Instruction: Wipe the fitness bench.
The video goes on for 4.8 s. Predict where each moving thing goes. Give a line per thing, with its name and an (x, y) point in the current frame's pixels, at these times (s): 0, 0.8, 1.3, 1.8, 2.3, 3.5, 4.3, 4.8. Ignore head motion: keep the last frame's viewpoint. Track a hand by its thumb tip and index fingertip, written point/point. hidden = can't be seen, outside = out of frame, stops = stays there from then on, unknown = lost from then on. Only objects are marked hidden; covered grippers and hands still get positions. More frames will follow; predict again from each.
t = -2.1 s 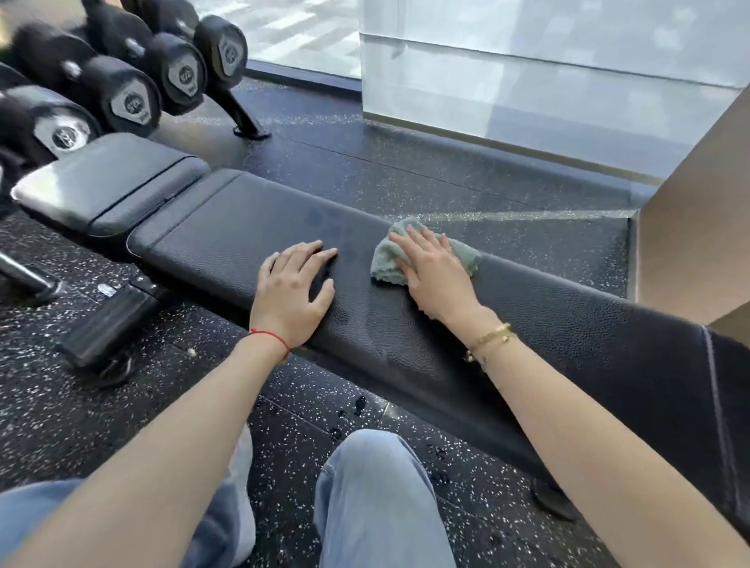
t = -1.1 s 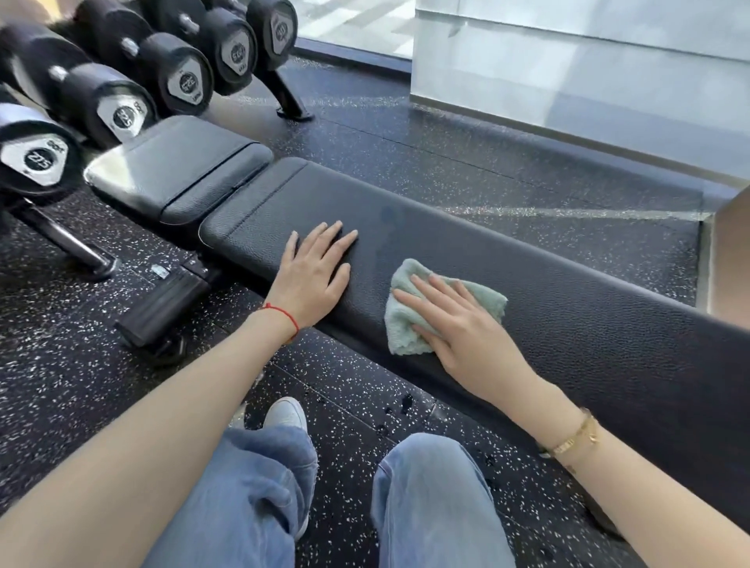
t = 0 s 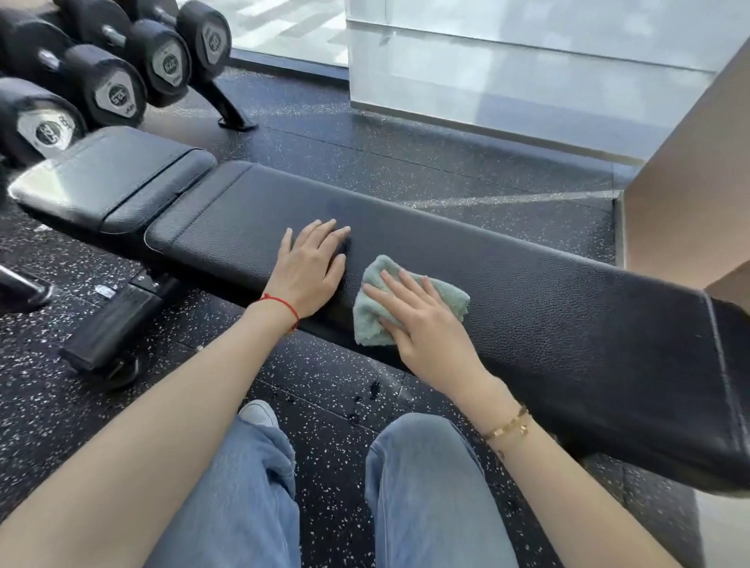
light green cleaning cloth: (405, 302) (530, 305) (544, 339) (611, 359) (663, 341) (670, 323) (510, 297) (344, 266)
left hand: (339, 255)/(344, 227) (368, 267)/(371, 239) (432, 270)/(439, 243) (523, 319)/(521, 287) (526, 328)/(524, 293) (526, 329)/(525, 294) (385, 270)/(392, 254) (244, 221)/(253, 201)
right hand: (390, 317)/(369, 283) (518, 307)/(502, 269) (524, 348)/(511, 307) (583, 366)/(576, 323) (633, 342)/(630, 303) (636, 317)/(635, 286) (481, 298)/(479, 266) (321, 274)/(317, 244)

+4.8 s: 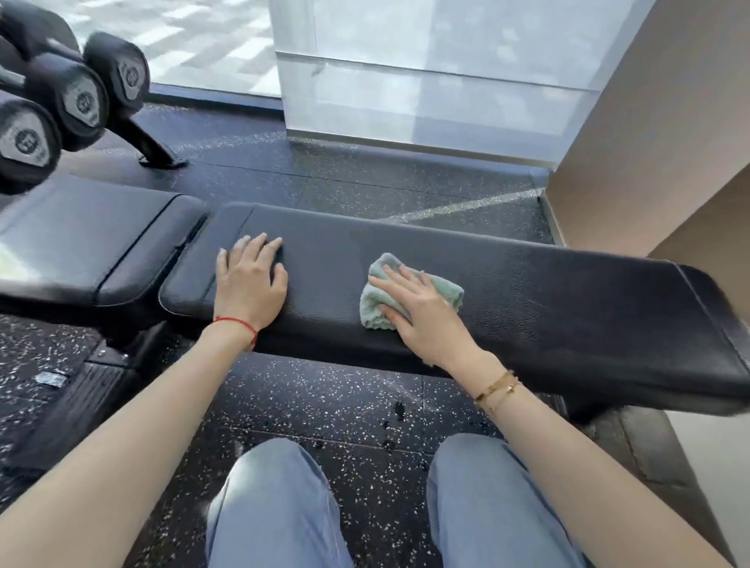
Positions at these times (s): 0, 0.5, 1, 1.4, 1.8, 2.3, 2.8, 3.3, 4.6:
light green cleaning cloth: (405, 294) (369, 245) (344, 247) (377, 241) (426, 274) (435, 296) (433, 309) (378, 300) (274, 281)
left hand: (277, 266)/(274, 243) (278, 265)/(279, 243) (276, 265)/(278, 242) (276, 266)/(279, 243) (277, 266)/(278, 242) (277, 267)/(278, 243) (275, 266)/(276, 244) (276, 269)/(274, 245) (195, 262)/(198, 237)
right hand: (384, 305)/(372, 276) (352, 252)/(338, 232) (325, 257)/(311, 234) (356, 242)/(348, 220) (412, 276)/(398, 245) (423, 301)/(404, 270) (413, 316)/(400, 285) (361, 309)/(346, 279) (256, 298)/(232, 277)

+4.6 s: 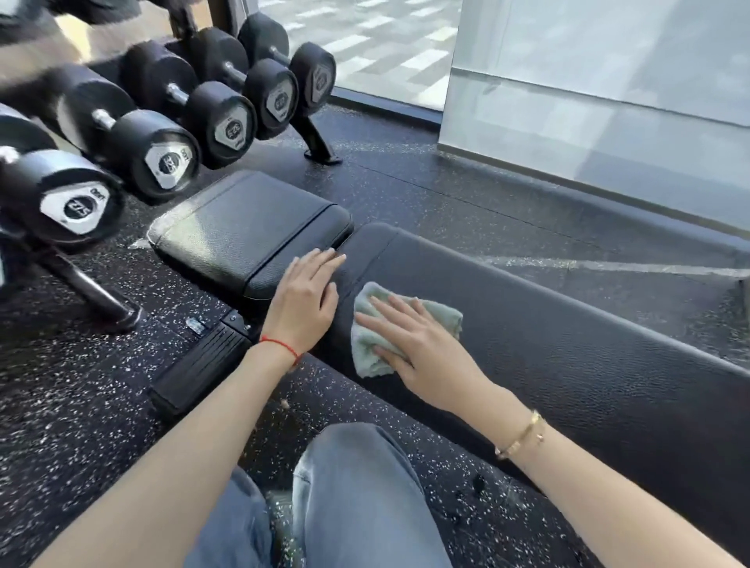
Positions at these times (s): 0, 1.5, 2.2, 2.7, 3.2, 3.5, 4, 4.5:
light green cleaning cloth: (400, 329) (361, 241) (335, 301) (360, 288) (410, 284) (482, 343) (488, 359) (409, 331)
left hand: (331, 283)/(339, 257) (277, 276)/(285, 249) (279, 274)/(286, 249) (295, 274)/(302, 249) (335, 283)/(345, 258) (349, 289)/(360, 259) (350, 289)/(361, 261) (344, 289)/(354, 261)
right hand: (378, 342)/(360, 311) (342, 246)/(331, 228) (316, 314)/(301, 285) (346, 302)/(327, 271) (390, 293)/(380, 263) (468, 347)/(453, 308) (476, 368)/(454, 326) (391, 346)/(373, 311)

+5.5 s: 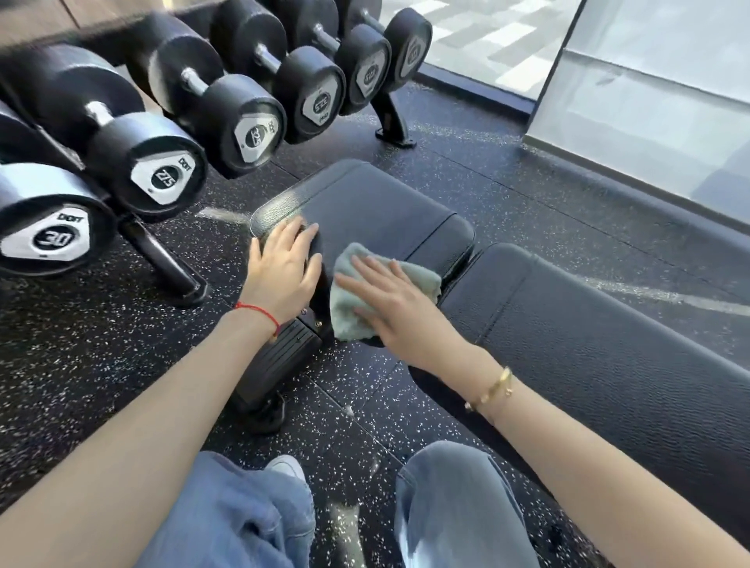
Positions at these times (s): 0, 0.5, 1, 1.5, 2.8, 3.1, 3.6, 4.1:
light green cleaning cloth: (377, 292) (405, 251) (381, 245) (374, 195) (340, 261) (367, 196) (353, 176) (309, 188)
left hand: (314, 254)/(311, 223) (313, 256)/(312, 222) (314, 255)/(313, 221) (289, 240)/(284, 212) (274, 236)/(272, 205) (279, 236)/(274, 208) (276, 236)/(271, 206) (264, 229)/(255, 202)
right hand: (372, 302)/(343, 267) (392, 259)/(373, 232) (370, 253)/(348, 224) (355, 190)/(344, 174) (331, 276)/(301, 253) (355, 201)/(337, 179) (336, 173)/(323, 163) (289, 188)/(276, 182)

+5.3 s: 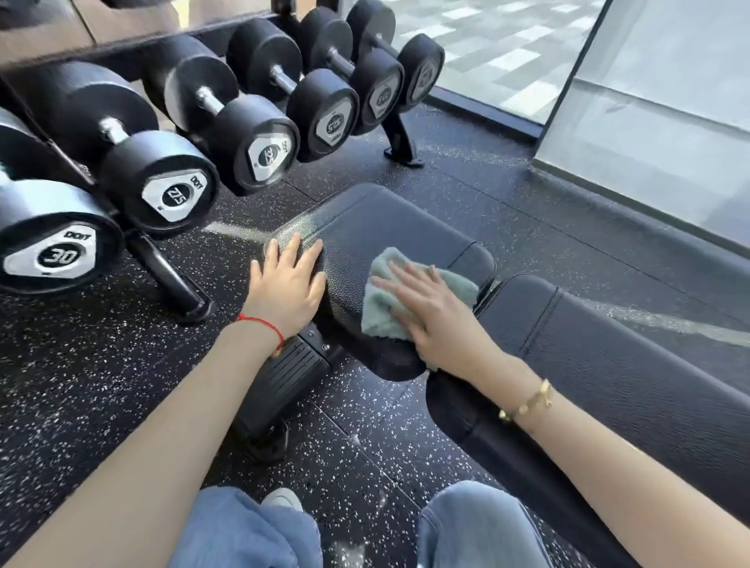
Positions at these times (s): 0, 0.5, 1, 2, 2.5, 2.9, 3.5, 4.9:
light green cleaning cloth: (412, 295) (394, 267) (368, 207) (373, 242) (437, 273) (426, 312) (332, 228) (424, 288)
left hand: (321, 272)/(316, 238) (320, 272)/(317, 239) (306, 264)/(297, 226) (305, 260)/(296, 236) (321, 269)/(310, 239) (326, 273)/(310, 240) (295, 263)/(280, 226) (329, 272)/(322, 238)
right hand: (406, 309)/(376, 274) (385, 275)/(358, 248) (352, 210)/(336, 192) (363, 244)/(342, 227) (433, 279)/(406, 249) (417, 321)/(389, 291) (321, 235)/(297, 218) (416, 290)/(395, 261)

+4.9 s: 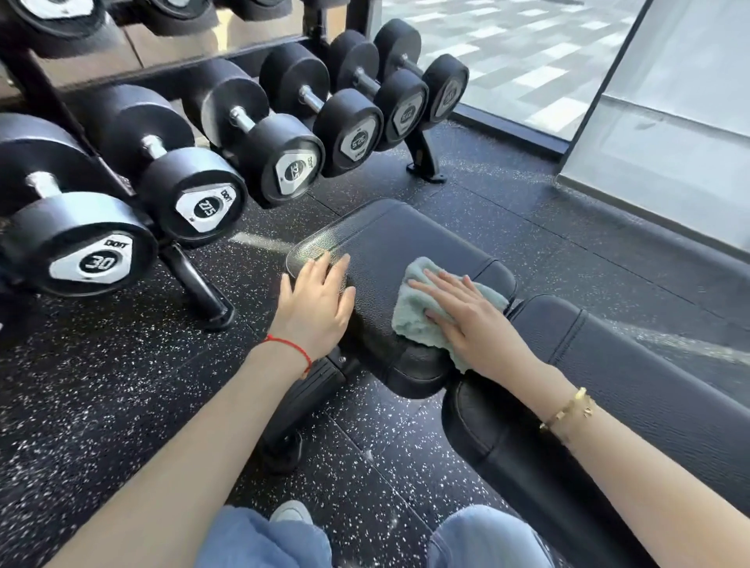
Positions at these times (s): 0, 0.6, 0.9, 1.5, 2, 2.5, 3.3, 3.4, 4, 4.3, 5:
light green cleaning cloth: (442, 306) (449, 312) (405, 262) (374, 237) (396, 220) (407, 231) (443, 248) (442, 269) (556, 320) (591, 457) (629, 367)
left hand: (348, 286)/(342, 252) (349, 293)/(346, 259) (327, 290)/(325, 257) (313, 281)/(309, 248) (320, 278)/(315, 250) (319, 272)/(313, 243) (356, 289)/(352, 263) (370, 296)/(367, 269) (493, 359)/(480, 311) (524, 386)/(510, 336) (550, 409)/(537, 365)
right hand: (434, 307)/(414, 278) (440, 312)/(417, 284) (391, 267)/(370, 246) (364, 241)/(344, 219) (382, 219)/(364, 205) (394, 231)/(377, 210) (438, 255)/(418, 223) (431, 272)/(409, 246) (551, 324)/(525, 287) (587, 480)/(554, 414) (613, 365)/(607, 321)

